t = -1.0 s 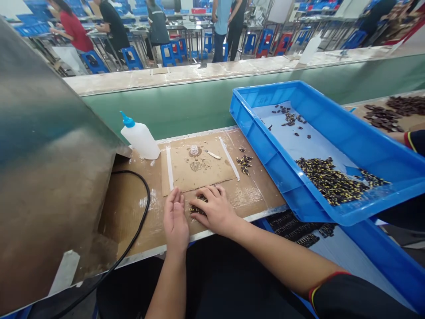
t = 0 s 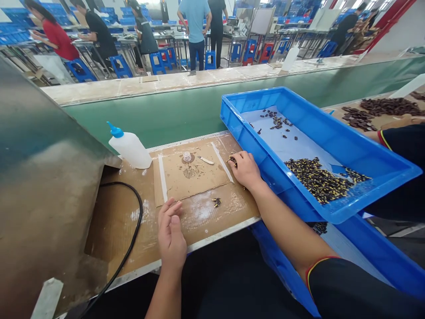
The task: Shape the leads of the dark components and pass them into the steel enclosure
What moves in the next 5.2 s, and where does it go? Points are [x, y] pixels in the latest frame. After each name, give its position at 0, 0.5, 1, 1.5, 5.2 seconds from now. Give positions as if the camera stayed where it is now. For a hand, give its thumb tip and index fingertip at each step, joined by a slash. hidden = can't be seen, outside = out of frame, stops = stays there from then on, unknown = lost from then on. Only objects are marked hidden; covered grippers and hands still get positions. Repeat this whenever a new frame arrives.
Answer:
right hand: [231, 161]/[231, 158] [227, 182]/[228, 167] [222, 191]/[221, 178] [220, 204]/[214, 205] [196, 158]/[194, 154]

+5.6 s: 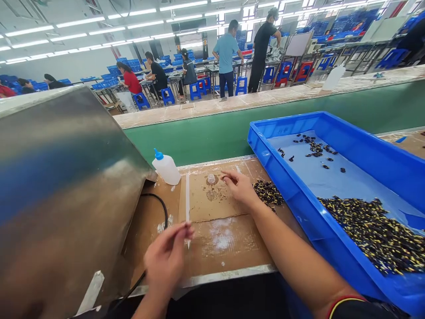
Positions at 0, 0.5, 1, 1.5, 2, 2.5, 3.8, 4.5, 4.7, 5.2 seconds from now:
dark brown plastic shell: hidden [201, 185] [201, 189] [197, 186] [193, 185] [192, 184] [197, 187] stops
black and yellow component: [222, 177] [219, 179] [209, 186] [213, 176] [208, 176] [210, 177] [213, 180] [196, 194] [197, 191] [198, 190]
right hand: [224, 179]/[220, 173] [221, 177]/[220, 177] [211, 187]/[209, 183] [214, 175]/[215, 173] [210, 174]/[209, 175] [211, 175]/[209, 176] [214, 180]/[216, 178] [202, 200]/[198, 195] [203, 197]/[199, 192] [203, 196]/[199, 191]

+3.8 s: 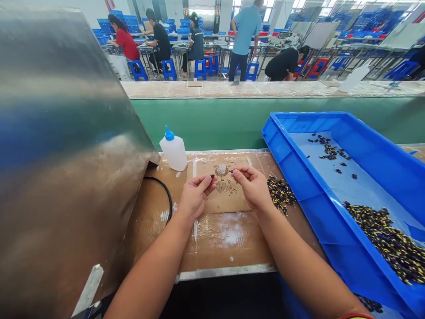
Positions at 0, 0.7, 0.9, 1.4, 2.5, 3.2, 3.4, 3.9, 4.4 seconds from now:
dark brown plastic shell: [212, 176] [211, 177] [212, 177] [215, 179] [218, 180] stops
black and yellow component: [231, 171] [217, 186] [219, 182] stops
left hand: [213, 177]/[212, 177] [211, 178]/[210, 178] [212, 178]/[210, 177] [215, 179]/[212, 179] [218, 179]/[215, 180] [219, 183]/[220, 179] [223, 185]/[223, 178] [219, 186]/[220, 182] [218, 186]/[220, 180]
right hand: [233, 171]/[233, 169] [222, 193]/[221, 187] [224, 190]/[223, 184] [224, 188]/[222, 183] [225, 187]/[224, 183] [228, 186]/[226, 181] [230, 186]/[229, 181] [225, 190]/[225, 188] [227, 190]/[225, 189]

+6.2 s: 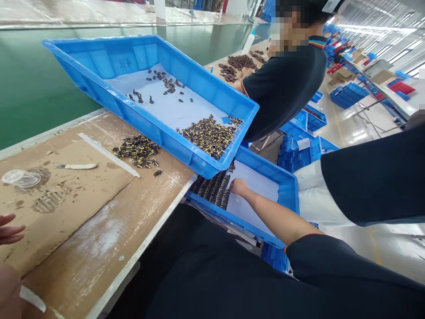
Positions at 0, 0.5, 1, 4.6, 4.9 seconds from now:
right hand: [228, 189]/[232, 188] [228, 187]/[232, 189] [162, 187]/[156, 183] unknown

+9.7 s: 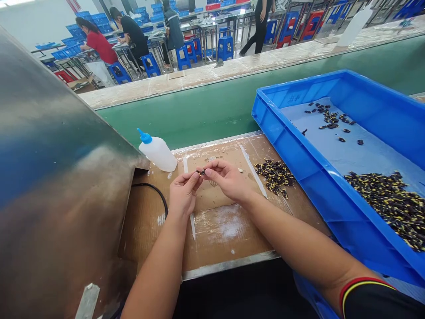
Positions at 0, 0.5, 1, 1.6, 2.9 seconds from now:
left hand: [200, 174]/[196, 174] [190, 174]/[188, 173] [192, 174]/[189, 172] [193, 175]/[190, 173] [200, 176]/[199, 170]

